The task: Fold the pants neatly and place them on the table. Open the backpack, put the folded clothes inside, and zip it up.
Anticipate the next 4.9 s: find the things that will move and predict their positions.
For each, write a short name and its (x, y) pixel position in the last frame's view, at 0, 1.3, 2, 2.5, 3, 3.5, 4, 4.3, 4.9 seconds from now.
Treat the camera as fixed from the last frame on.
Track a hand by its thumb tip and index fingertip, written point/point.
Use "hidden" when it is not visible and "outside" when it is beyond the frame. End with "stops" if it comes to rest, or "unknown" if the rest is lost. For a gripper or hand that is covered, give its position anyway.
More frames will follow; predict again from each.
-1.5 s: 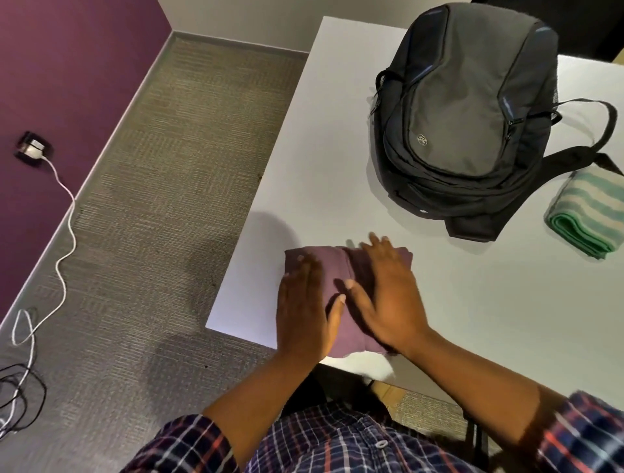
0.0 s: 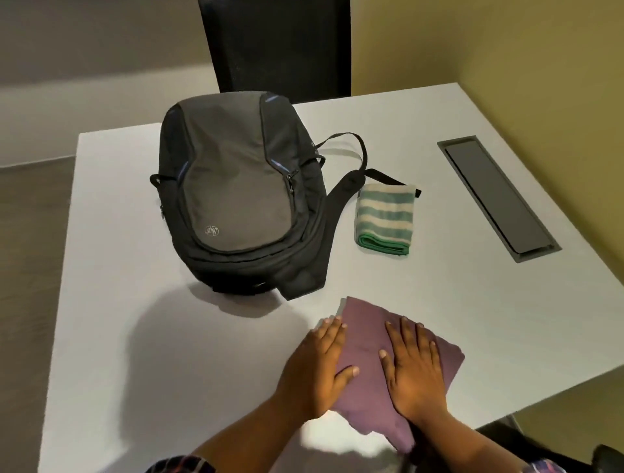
black and grey backpack: (242, 192) (242, 192) (226, 221) (223, 297) (228, 290) (219, 291) (210, 292) (200, 297) (204, 298)
folded purple pants: (390, 371) (408, 297) stops
left hand: (358, 365)/(346, 325) (268, 291)/(250, 250) (195, 327)/(202, 324) (146, 353)/(140, 372) (117, 330)/(122, 340) (124, 392)/(123, 404) (187, 456)/(174, 470) (172, 465)/outside (182, 412)/(180, 444)
right hand: (387, 347)/(392, 322) (403, 266)/(414, 251) (261, 313)/(269, 274) (237, 378)/(252, 330) (216, 403)/(249, 324) (208, 409)/(243, 327) (205, 410)/(237, 331) (181, 457)/(181, 437) (193, 438)/(194, 449)

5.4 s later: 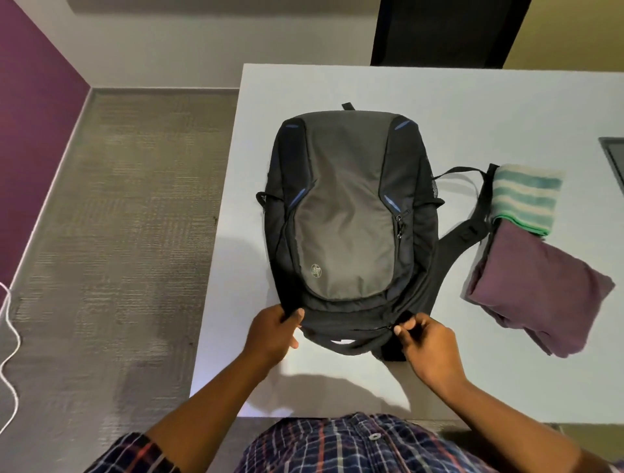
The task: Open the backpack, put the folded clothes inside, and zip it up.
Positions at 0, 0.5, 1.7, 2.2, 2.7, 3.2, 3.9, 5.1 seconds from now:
black and grey backpack: (351, 227) (359, 223) (373, 192) (363, 201) (364, 211) (416, 203) (454, 210) (422, 214)
folded purple pants: (536, 289) (536, 289) (536, 289) (536, 289) (536, 289) (529, 280) (533, 275) (417, 255)
left hand: (300, 305)/(301, 320) (392, 323)/(382, 309) (417, 229)/(404, 246) (413, 253)/(398, 263) (395, 300)/(378, 297) (402, 231)/(384, 245) (467, 104)/(453, 133) (491, 56)/(453, 95)
right hand: (397, 329)/(401, 335) (412, 318)/(416, 324) (447, 195)/(451, 199) (444, 192)/(452, 201) (508, 257)/(531, 223) (497, 312)/(524, 260) (520, 302)/(528, 265) (428, 304)/(403, 261)

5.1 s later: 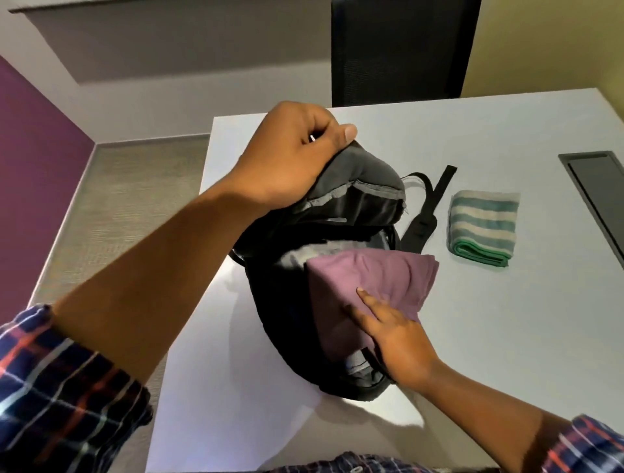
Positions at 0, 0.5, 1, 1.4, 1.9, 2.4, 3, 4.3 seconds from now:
black and grey backpack: (317, 268) (315, 264) (315, 256) (331, 251) (362, 242) (381, 239) (386, 239) (310, 269)
folded purple pants: (366, 293) (335, 284) (334, 288) (334, 287) (335, 293) stops
green and white striped towel: (484, 227) (484, 227) (484, 227) (484, 227) (484, 227) (483, 222) (491, 228) (352, 296)
left hand: (351, 125)/(331, 158) (342, 137)/(314, 172) (336, 149)/(324, 179) (341, 139)/(325, 172) (349, 156)/(337, 177) (354, 173)/(336, 194) (358, 163)/(354, 185) (333, 222)/(328, 244)
right hand: (378, 344)/(346, 302) (330, 295)/(346, 252) (328, 293)/(337, 257) (330, 295)/(338, 262) (467, 245)/(473, 219) (448, 240)/(468, 213) (473, 252)/(490, 228) (309, 326)/(320, 273)

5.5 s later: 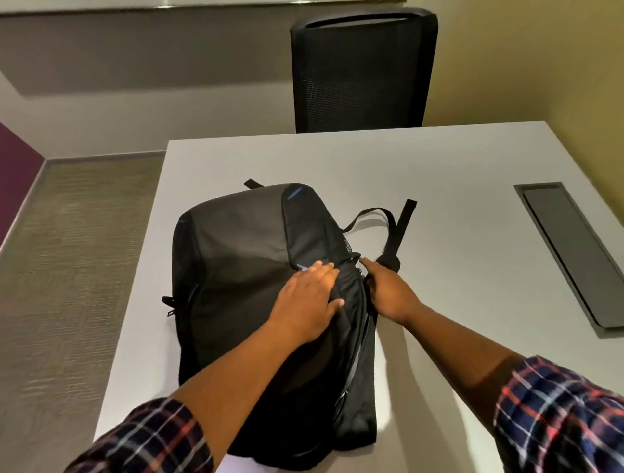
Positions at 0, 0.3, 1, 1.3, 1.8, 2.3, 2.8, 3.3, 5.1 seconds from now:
black and grey backpack: (273, 322) (271, 313) (272, 310) (271, 304) (267, 308) (245, 326) (232, 328) (229, 338) (280, 355)
left hand: (344, 295)/(339, 261) (357, 283)/(355, 253) (353, 279)/(351, 253) (355, 281)/(352, 254) outside/(332, 428) (290, 448)/(289, 453) (257, 444)/(258, 450) (175, 445)/(176, 443) (161, 342)/(159, 348)
right hand: (368, 282)/(355, 260) (361, 274)/(354, 279) (380, 321)/(381, 326) (360, 437)/(364, 433) (334, 438)/(336, 449) (309, 433)/(277, 386) (312, 419)/(282, 401) (297, 441)/(281, 402) unknown

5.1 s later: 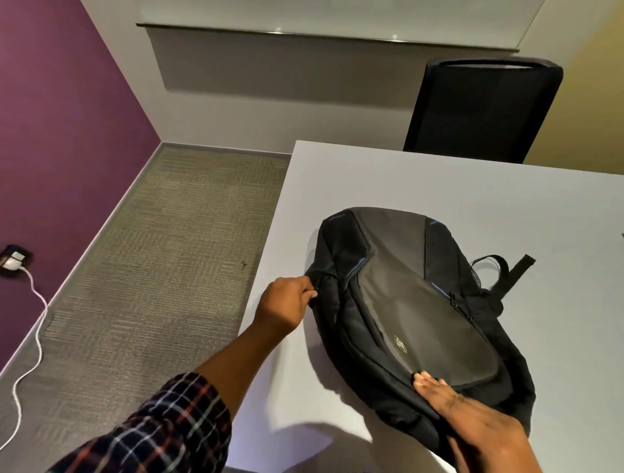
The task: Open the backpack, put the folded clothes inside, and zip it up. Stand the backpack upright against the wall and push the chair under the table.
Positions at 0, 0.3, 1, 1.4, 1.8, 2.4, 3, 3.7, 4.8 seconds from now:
black and grey backpack: (414, 322) (413, 327) (451, 261) (497, 300) outside outside outside outside outside
left hand: (314, 289)/(309, 295) (331, 312)/(324, 292) (406, 297)/(453, 273) (464, 202)/(529, 167) (521, 242)/outside (509, 266)/(576, 229) (537, 222)/outside outside outside

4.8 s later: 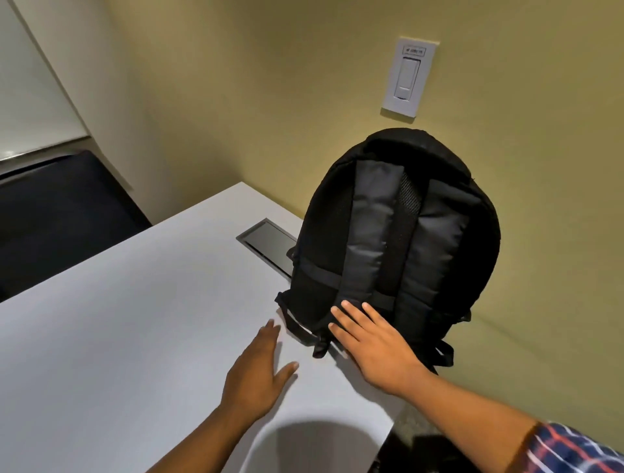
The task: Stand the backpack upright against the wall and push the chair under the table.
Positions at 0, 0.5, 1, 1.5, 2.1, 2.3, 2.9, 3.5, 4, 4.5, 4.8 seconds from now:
black and grey backpack: (392, 249) (394, 230) (380, 226) (383, 214) (381, 221) stops
left hand: (304, 352)/(281, 311) (242, 439)/(227, 406) (241, 444)/(223, 413) (245, 450)/(226, 412) (245, 435)/(228, 396) (223, 444)/(201, 406) outside outside outside unknown
right hand: (350, 348)/(336, 324) (356, 322)/(331, 298) (340, 329)/(331, 290) (344, 301)/(335, 268) (300, 333)/(308, 299) (263, 405)/(279, 362) outside outside unknown

